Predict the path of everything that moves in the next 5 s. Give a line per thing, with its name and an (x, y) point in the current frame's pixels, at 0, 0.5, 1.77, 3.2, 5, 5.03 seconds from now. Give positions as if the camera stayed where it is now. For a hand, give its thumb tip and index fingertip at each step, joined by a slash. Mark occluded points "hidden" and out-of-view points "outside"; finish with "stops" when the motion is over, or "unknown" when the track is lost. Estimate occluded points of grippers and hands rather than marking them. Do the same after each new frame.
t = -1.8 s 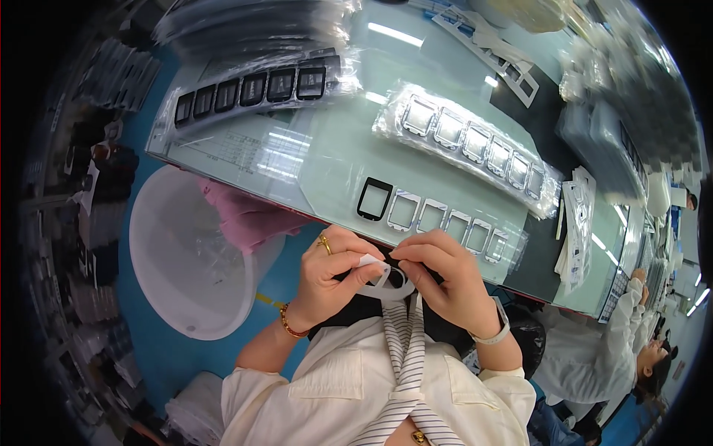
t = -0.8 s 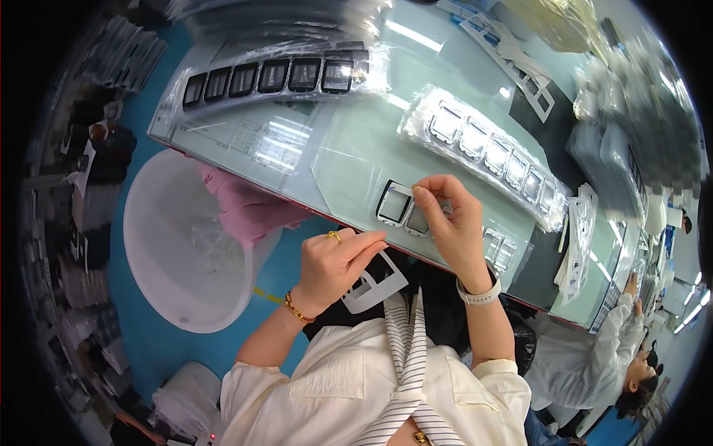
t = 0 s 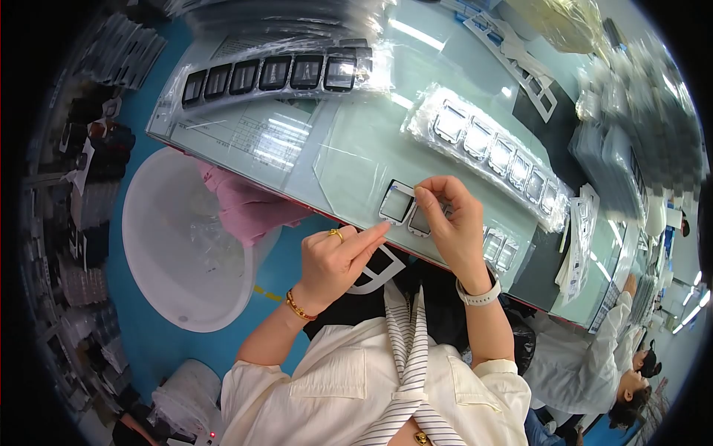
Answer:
left hand: (377, 239)/(383, 225) (380, 238)/(390, 225) (383, 237)/(395, 227) (189, 145)/(196, 145) (383, 216)/(396, 170) (376, 212)/(386, 165)
right hand: (419, 192)/(422, 189) (418, 192)/(421, 189) (433, 221)/(419, 195) (560, 322)/(565, 314) (469, 264)/(503, 229) (479, 265)/(512, 233)

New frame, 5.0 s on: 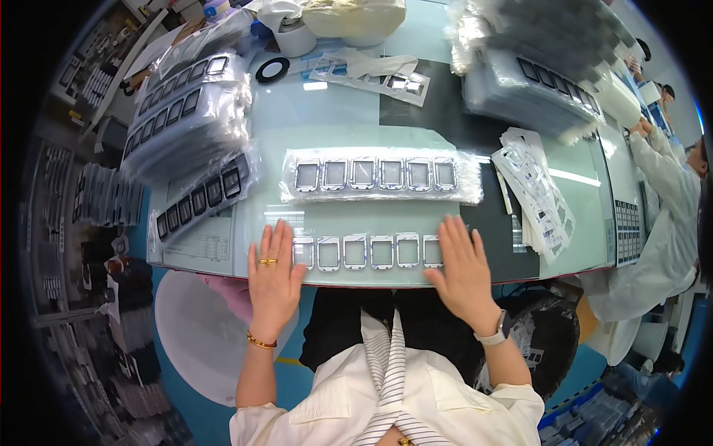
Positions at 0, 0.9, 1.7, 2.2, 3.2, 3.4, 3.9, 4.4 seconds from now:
clear strip of six white-covered screen lenses: (369, 251) (385, 178) (377, 174) stops
clear strip of six black screen lenses: (206, 196) (206, 196) (206, 196) (202, 203) (353, 252) (356, 253) (362, 252) (371, 252)
white adhesive frame: (302, 252) (305, 181) (308, 175) stops
left hand: (307, 264)/(296, 227) (295, 194)/(272, 160) (263, 189)/(249, 174) (238, 205)/(227, 173) (427, 280)/(433, 267) (427, 276)/(432, 270) (427, 275)/(430, 270) (400, 240)/(403, 240)
right hand: (423, 269)/(438, 225) (487, 183)/(487, 193) (489, 205)/(487, 208) (451, 244)/(451, 243) (444, 275)/(446, 273) (441, 276)/(445, 275) (439, 275)/(445, 275) (442, 276)/(453, 261)

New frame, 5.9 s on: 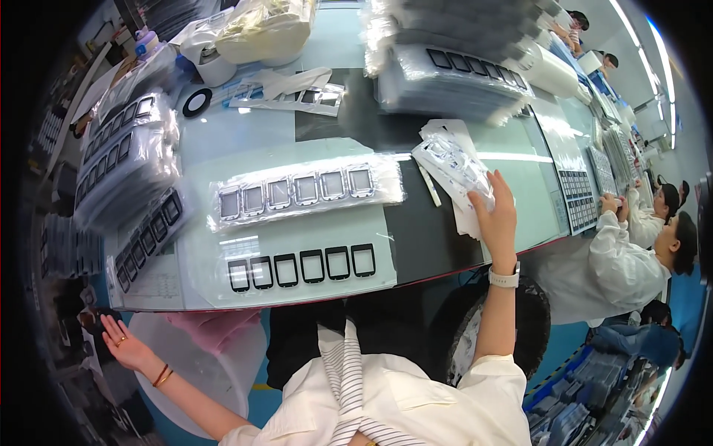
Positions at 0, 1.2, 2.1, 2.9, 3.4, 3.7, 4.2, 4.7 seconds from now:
white die-cut backing sheet: (460, 173) (323, 318) (324, 338) (332, 322) (333, 322) (335, 321) (343, 319) (343, 321)
white adhesive frame: hidden (345, 294) (377, 295) (364, 261) stops
left hand: (107, 333)/(103, 317) (312, 300)/(329, 278) (338, 306)/(339, 296) (359, 304)/(358, 285) (355, 302)/(358, 281) (359, 302)/(359, 279) (372, 298)/(372, 279) unknown
right hand: (471, 193)/(485, 174) (358, 287)/(354, 276) (395, 285)/(391, 283) (377, 250)/(375, 247) stops

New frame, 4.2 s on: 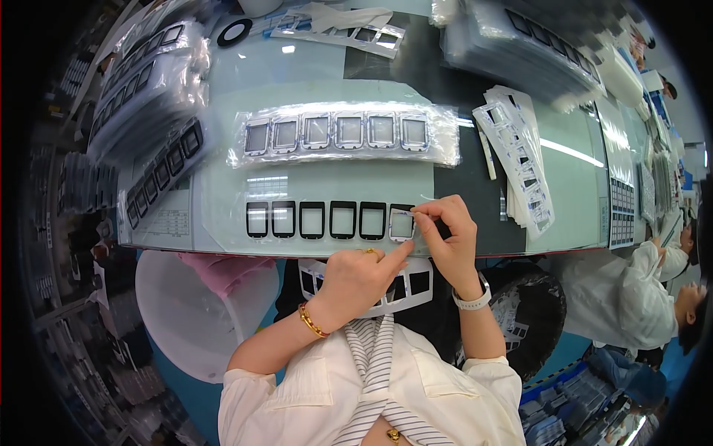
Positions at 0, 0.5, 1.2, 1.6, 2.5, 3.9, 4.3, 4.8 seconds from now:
white die-cut backing sheet: (368, 287) (368, 289) (370, 292) (362, 291) (343, 292) stops
white adhesive frame: hidden hidden hidden (400, 287) (375, 223) stops
right hand: (419, 215)/(418, 210) (419, 210)/(418, 205) (435, 232)/(427, 216) (408, 272)/(402, 260) (395, 210)/(397, 207) stops

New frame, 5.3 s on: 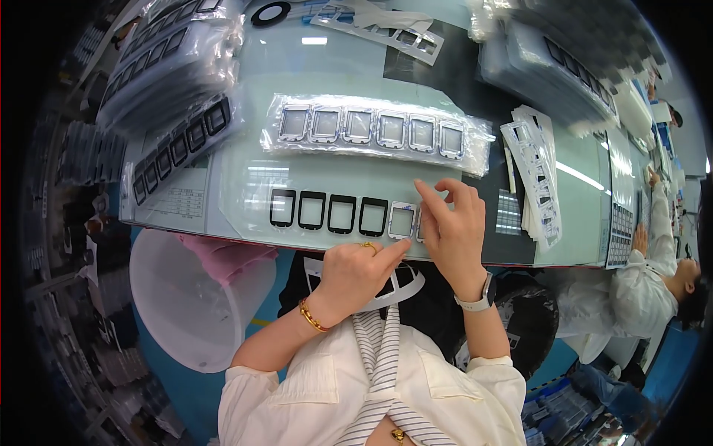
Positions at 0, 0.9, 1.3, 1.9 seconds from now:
white die-cut backing sheet: (365, 285) (372, 296) (357, 302) (358, 286)
white adhesive frame: hidden (392, 285) (377, 285) (374, 220)
left hand: (397, 258)/(404, 244) (377, 281)/(377, 264) (363, 268)/(360, 265) (362, 257)/(362, 244)
right hand: (428, 208)/(422, 198) (419, 280)/(414, 271) (397, 281)/(397, 274) (394, 206)/(396, 203)

